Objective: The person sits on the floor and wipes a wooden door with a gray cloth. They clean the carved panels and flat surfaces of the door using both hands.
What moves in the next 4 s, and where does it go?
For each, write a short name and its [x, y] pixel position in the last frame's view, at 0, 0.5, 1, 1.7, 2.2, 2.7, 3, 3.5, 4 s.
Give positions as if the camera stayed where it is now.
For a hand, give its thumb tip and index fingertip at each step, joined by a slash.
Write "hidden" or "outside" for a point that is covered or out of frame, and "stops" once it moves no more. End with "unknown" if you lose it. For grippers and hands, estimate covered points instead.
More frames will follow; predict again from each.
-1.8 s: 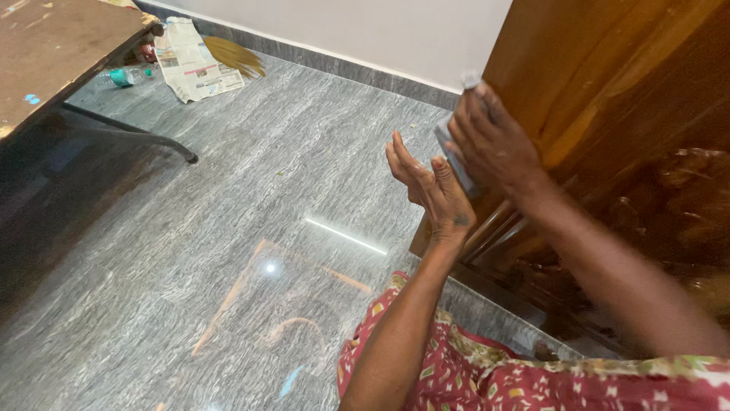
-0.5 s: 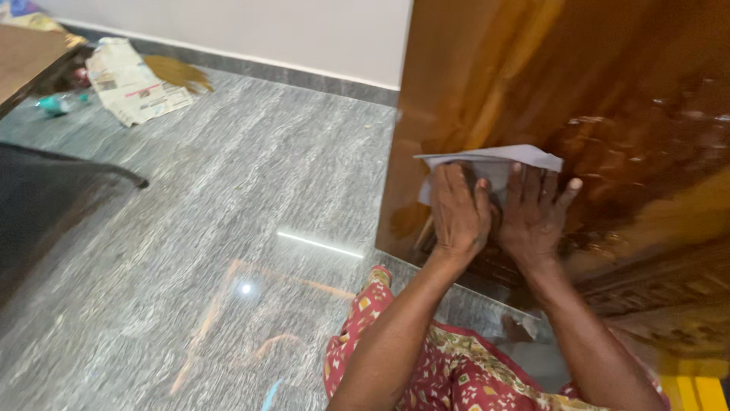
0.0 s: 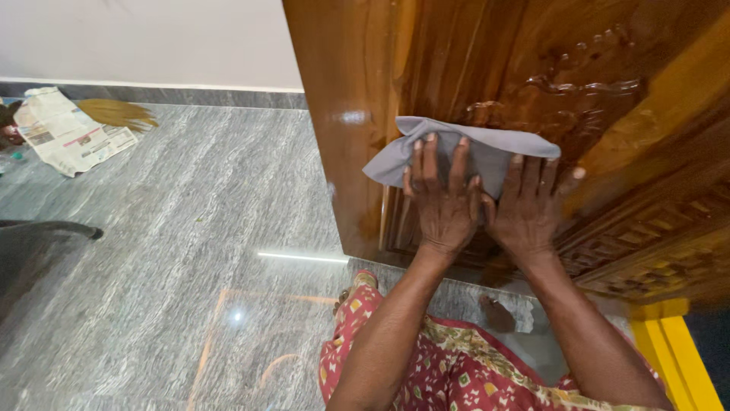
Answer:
gray cloth: [465, 154] [562, 178] [594, 185] [451, 162] [347, 176] [356, 185] [405, 179] [491, 207] [595, 232]
left hand: [476, 178]/[462, 143] [573, 221]/[558, 176] [580, 216]/[576, 181] [438, 179]/[424, 147] [343, 198]/[335, 178] [362, 212]/[348, 183] [414, 208]/[404, 177] [506, 235]/[501, 207] [590, 256]/[586, 237]
right hand: [483, 191]/[520, 155] [576, 205]/[651, 169] [618, 207]/[719, 181] [446, 176]/[516, 156] [341, 202]/[356, 174] [353, 212]/[363, 182] [404, 206]/[425, 166] [501, 233]/[539, 193] [597, 253]/[635, 236]

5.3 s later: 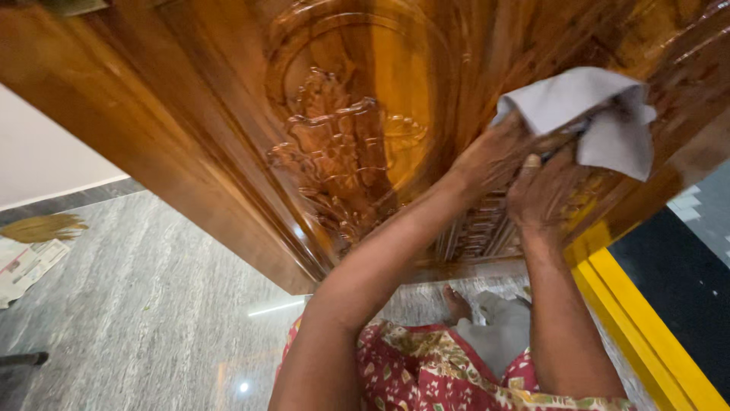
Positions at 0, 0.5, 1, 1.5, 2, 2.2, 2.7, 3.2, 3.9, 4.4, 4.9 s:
gray cloth: [582, 112] [386, 150] [292, 179] [255, 187] [320, 199] [359, 195] [400, 185] [329, 184] [278, 241] [349, 225] [426, 208]
left hand: [533, 155]/[579, 128] [366, 187]/[366, 158] [300, 212]/[278, 195] [266, 211]/[226, 197] [341, 218]/[330, 202] [381, 211]/[370, 195] [404, 209]/[398, 183] [335, 207]/[310, 176] [296, 256]/[281, 232] [364, 247]/[356, 222] [428, 231]/[418, 202]
right hand: [529, 151]/[579, 123] [348, 188]/[366, 157] [284, 236]/[288, 170] [274, 212]/[279, 172] [336, 214]/[346, 169] [377, 202]/[406, 158] [403, 202]/[449, 160] [343, 207]/[391, 177] [298, 264]/[295, 224] [358, 254]/[372, 212] [424, 230]/[452, 211]

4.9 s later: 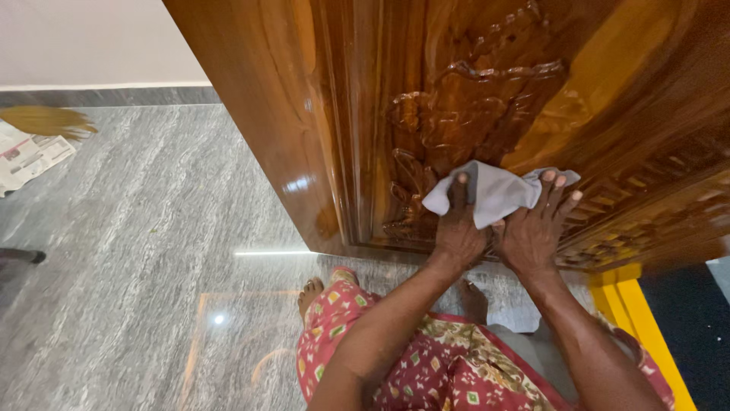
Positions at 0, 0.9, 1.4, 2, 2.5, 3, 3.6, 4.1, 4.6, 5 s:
gray cloth: [498, 191] [673, 34] outside outside [424, 10] outside outside outside [286, 76] [309, 161]
left hand: [494, 215]/[493, 183] [627, 84]/[695, 18] outside outside [433, 75]/outside [427, 30]/outside [446, 39]/outside [334, 26]/outside [292, 93]/[239, 44] [310, 172]/[271, 150]
right hand: [491, 213]/[524, 200] [614, 106]/outside outside outside [419, 65]/outside [446, 24]/outside [420, 75]/outside [330, 35]/outside [280, 128]/[274, 59] [320, 196]/[290, 156]

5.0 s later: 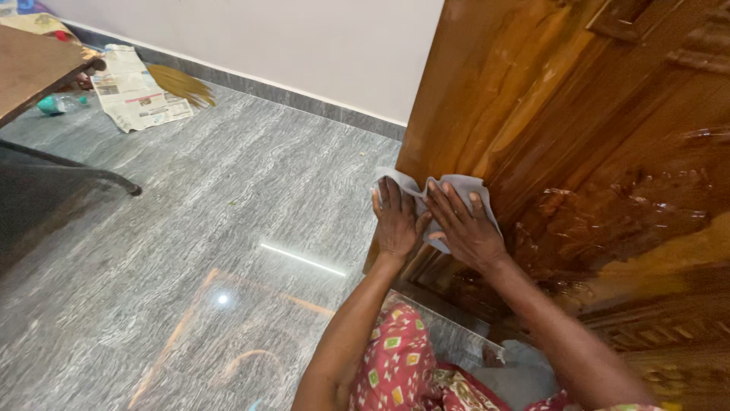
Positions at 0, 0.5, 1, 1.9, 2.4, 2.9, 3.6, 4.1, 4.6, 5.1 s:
gray cloth: [437, 203] [460, 90] [415, 195] [418, 204] [534, 119] outside outside outside outside outside
left hand: [433, 212]/[405, 181] [391, 89]/[412, 108] [376, 201]/[388, 204] [413, 203]/[380, 198] [541, 123]/[471, 70] outside outside outside outside outside
right hand: [432, 236]/[427, 195] [389, 125]/[403, 63] [377, 216]/[372, 178] [429, 222]/[413, 195] [517, 149]/[553, 102] [700, 171]/outside outside unknown

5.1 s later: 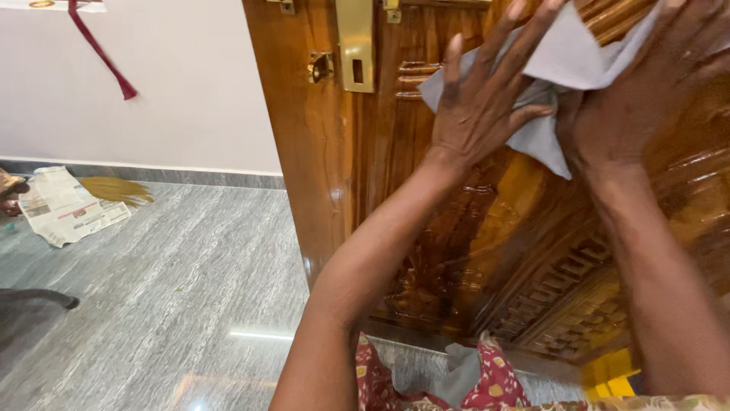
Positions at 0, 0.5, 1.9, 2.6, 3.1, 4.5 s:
gray cloth: [553, 74] [460, 109] [547, 90] [675, 91] outside [499, 100]
left hand: [543, 120]/[540, 37] [458, 148]/[405, 79] [543, 119]/[562, 34] [672, 124]/[714, 72] outside [494, 160]/[484, 105]
right hand: [562, 66]/[683, 13] [470, 104]/[527, 46] [564, 95]/[616, 6] outside [719, 146]/outside [486, 155]/[514, 100]

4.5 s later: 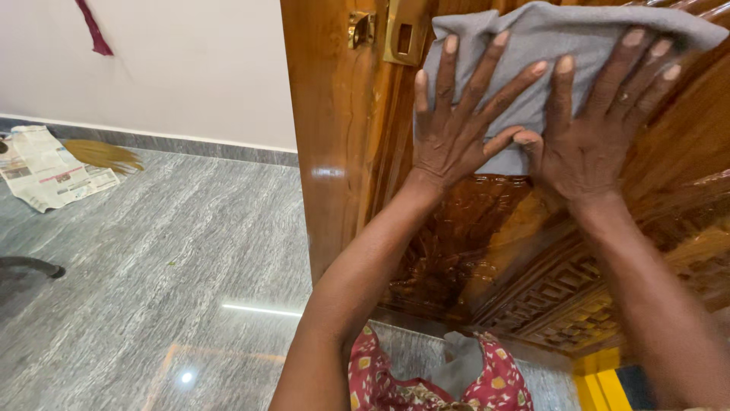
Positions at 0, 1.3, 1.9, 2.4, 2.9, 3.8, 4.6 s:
gray cloth: [545, 80] [576, 124] [645, 149] [567, 178] [479, 208] [354, 217] [396, 238]
left hand: [530, 147]/[532, 84] [548, 184]/[569, 134] [655, 195]/[698, 152] [561, 223]/[579, 193] [458, 229]/[449, 199] [352, 230]/[317, 203] [416, 248]/[388, 226]
right hand: [520, 141]/[564, 80] [555, 158]/[650, 108] [650, 195]/[717, 161] [563, 222]/[635, 208] [468, 229]/[527, 214] [347, 240]/[389, 208] [410, 265]/[434, 241]

